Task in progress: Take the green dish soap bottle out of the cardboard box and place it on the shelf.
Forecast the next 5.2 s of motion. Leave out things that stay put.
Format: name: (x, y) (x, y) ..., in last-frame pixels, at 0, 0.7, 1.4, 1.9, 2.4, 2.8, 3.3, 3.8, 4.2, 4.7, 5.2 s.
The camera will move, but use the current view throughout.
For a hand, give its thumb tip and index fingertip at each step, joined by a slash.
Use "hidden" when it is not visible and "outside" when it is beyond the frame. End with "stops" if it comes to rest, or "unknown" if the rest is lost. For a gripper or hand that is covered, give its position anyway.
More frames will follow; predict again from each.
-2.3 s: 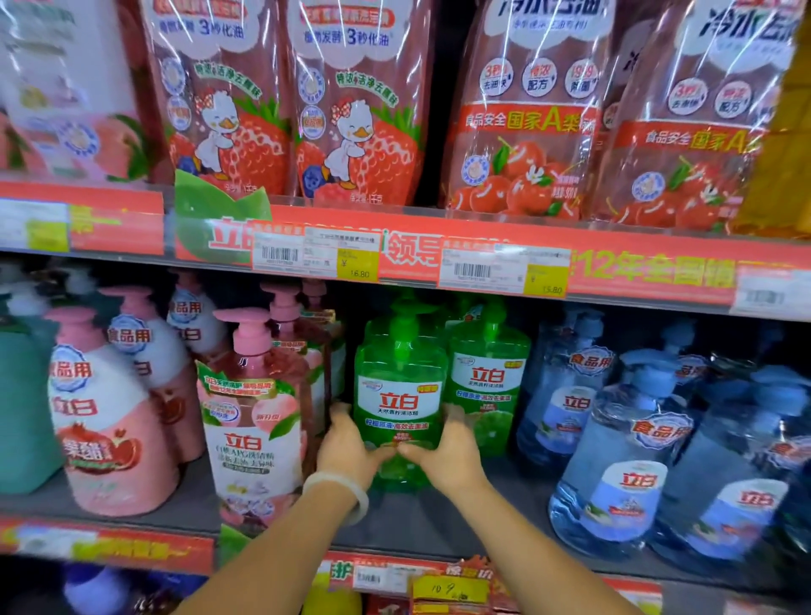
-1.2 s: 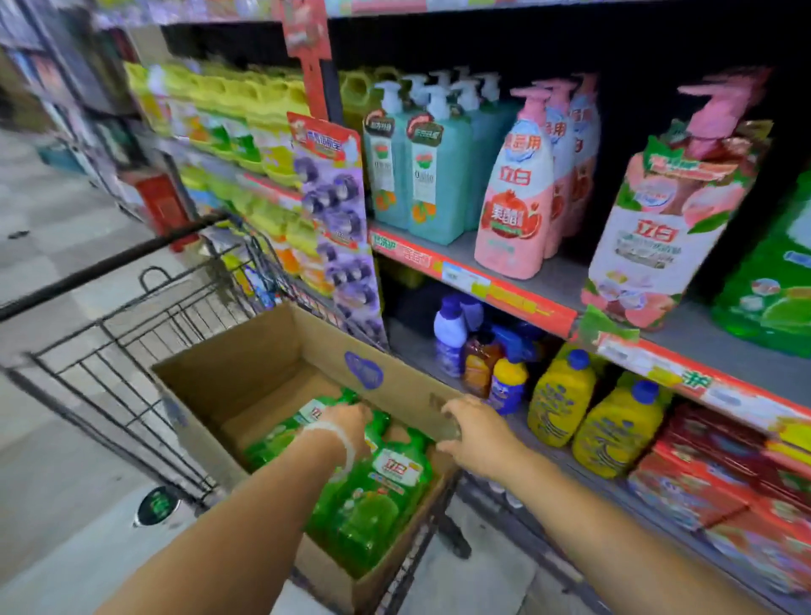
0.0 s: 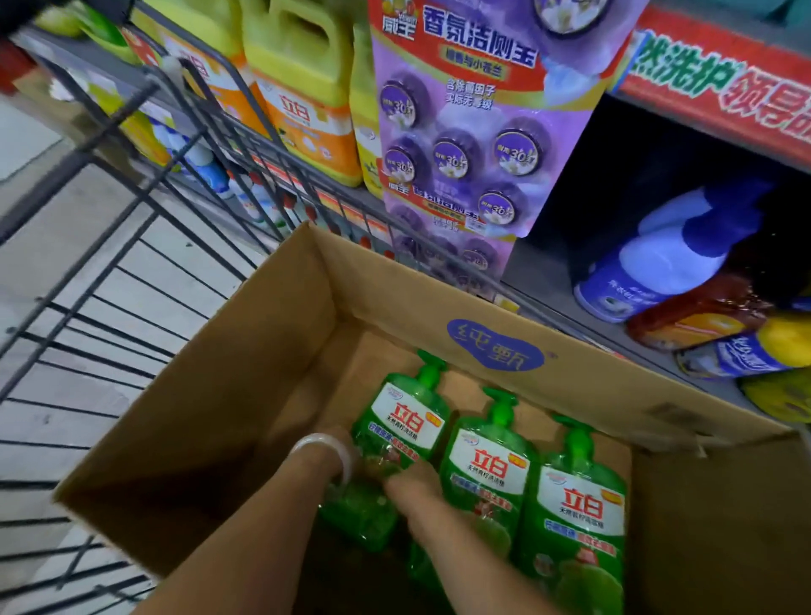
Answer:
green dish soap pump bottle: (390, 450) (338, 472) hidden hidden hidden hidden hidden hidden hidden hidden hidden
left hand: (355, 473)/(351, 435) (318, 478)/(294, 414) outside unknown
right hand: (385, 486)/(392, 477) (310, 485)/(350, 479) unknown

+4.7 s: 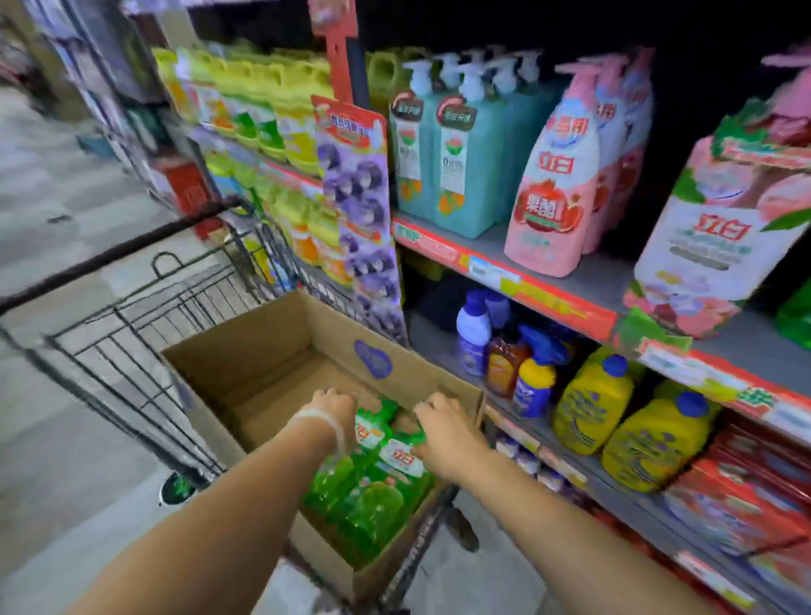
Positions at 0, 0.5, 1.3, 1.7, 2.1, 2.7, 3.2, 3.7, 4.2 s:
green dish soap pump bottle: (345, 459) (344, 449) (330, 451) (307, 400) (377, 333) (808, 445) outside outside outside
left hand: (352, 437)/(350, 403) (306, 449)/(314, 426) (315, 448)/(307, 444) (283, 404)/(284, 386) (354, 369)/(339, 325) (747, 530)/(682, 423) outside outside outside/(807, 351)
right hand: (414, 447)/(421, 417) (333, 447)/(358, 439) (324, 448)/(346, 454) (293, 403)/(318, 407) (361, 354)/(409, 346) (769, 500)/outside outside outside outside

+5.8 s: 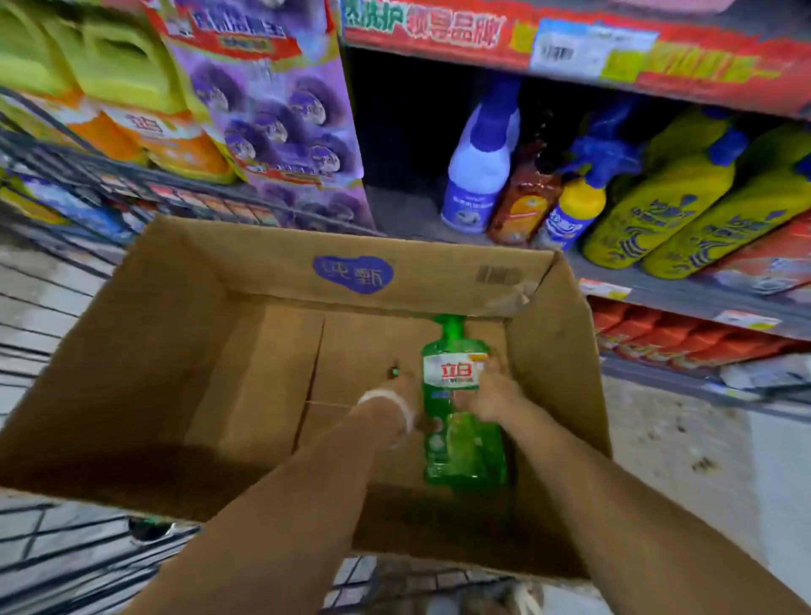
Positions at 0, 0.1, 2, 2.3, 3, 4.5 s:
green dish soap pump bottle: (460, 406) (461, 406) hidden hidden outside outside
right hand: (445, 403)/(468, 376) (447, 411)/(464, 383) outside unknown

